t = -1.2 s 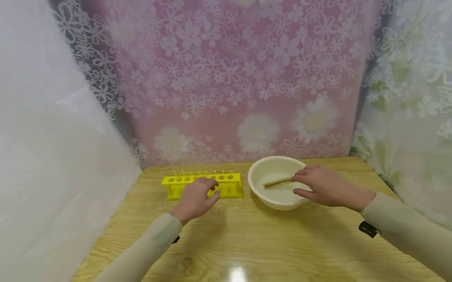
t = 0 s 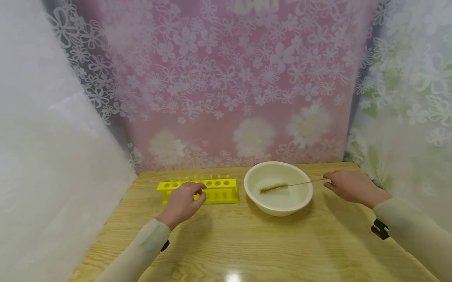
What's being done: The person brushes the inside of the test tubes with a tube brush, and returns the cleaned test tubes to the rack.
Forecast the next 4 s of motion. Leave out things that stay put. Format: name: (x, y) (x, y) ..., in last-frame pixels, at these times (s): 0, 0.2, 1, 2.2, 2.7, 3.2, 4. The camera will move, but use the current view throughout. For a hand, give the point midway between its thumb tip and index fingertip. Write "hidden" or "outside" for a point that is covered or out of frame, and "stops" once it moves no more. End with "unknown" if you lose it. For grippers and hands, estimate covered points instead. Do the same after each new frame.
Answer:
wire tube brush with brown bristles: (291, 185) (291, 185) (287, 185) (292, 172) (296, 167) stops
left hand: (211, 192) (211, 191) (212, 192) (209, 196) (205, 195) (191, 188) (175, 170)
right hand: (327, 182) (329, 184) (321, 182) (324, 163) (330, 156) stops

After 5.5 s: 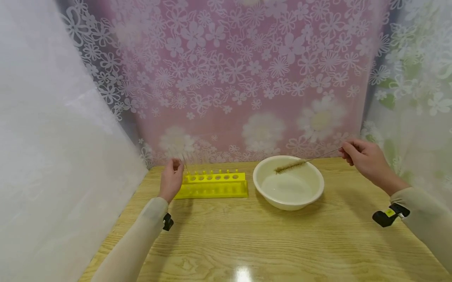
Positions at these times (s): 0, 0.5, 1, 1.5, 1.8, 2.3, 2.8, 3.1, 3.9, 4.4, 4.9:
clear glass test tube: (179, 164) (176, 158) (186, 157) (207, 163) (220, 169) (235, 174) (240, 172) (241, 173) (246, 173) stops
left hand: (188, 162) (185, 155) (195, 153) (221, 160) (233, 167) (245, 173) (251, 174) (254, 174) (260, 174) stops
right hand: (345, 148) (344, 147) (345, 148) (349, 148) (351, 149) (352, 148) (355, 146) (356, 145) (354, 145) (353, 148) (348, 150)

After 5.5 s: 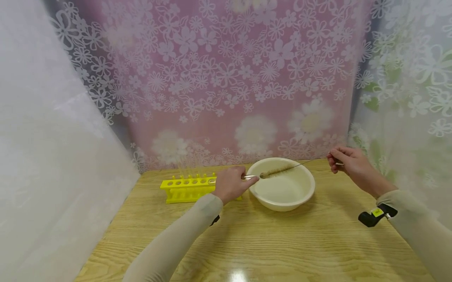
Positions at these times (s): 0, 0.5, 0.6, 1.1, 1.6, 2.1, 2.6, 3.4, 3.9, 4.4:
wire tube brush with brown bristles: (295, 166) (284, 169) (282, 169) (275, 171) (260, 174) (253, 177) stops
left hand: (256, 180) (257, 179) (257, 179) (258, 179) (263, 178) stops
right hand: (332, 154) (322, 157) (319, 157) (311, 160) (296, 169) (289, 175) (292, 172) (293, 178) stops

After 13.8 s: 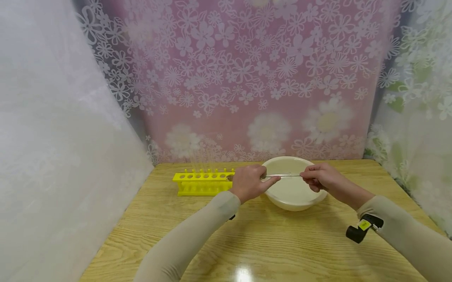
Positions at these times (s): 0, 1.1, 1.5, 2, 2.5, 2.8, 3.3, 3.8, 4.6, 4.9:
wire tube brush with brown bristles: (263, 177) (262, 178) (263, 177) (263, 179) (263, 181) (265, 180) (268, 179) (280, 178) (294, 178) (303, 178)
clear glass test tube: (258, 177) (256, 177) (258, 177) (258, 178) (257, 179) (258, 179) (259, 179) (253, 177) (253, 178) (247, 179)
left hand: (274, 180) (272, 180) (273, 180) (274, 182) (271, 185) (272, 184) (274, 184) (268, 182) (268, 183) (262, 183)
right hand: (307, 177) (303, 180) (304, 181) (301, 183) (299, 186) (302, 185) (307, 184) (322, 180) (336, 178) (346, 176)

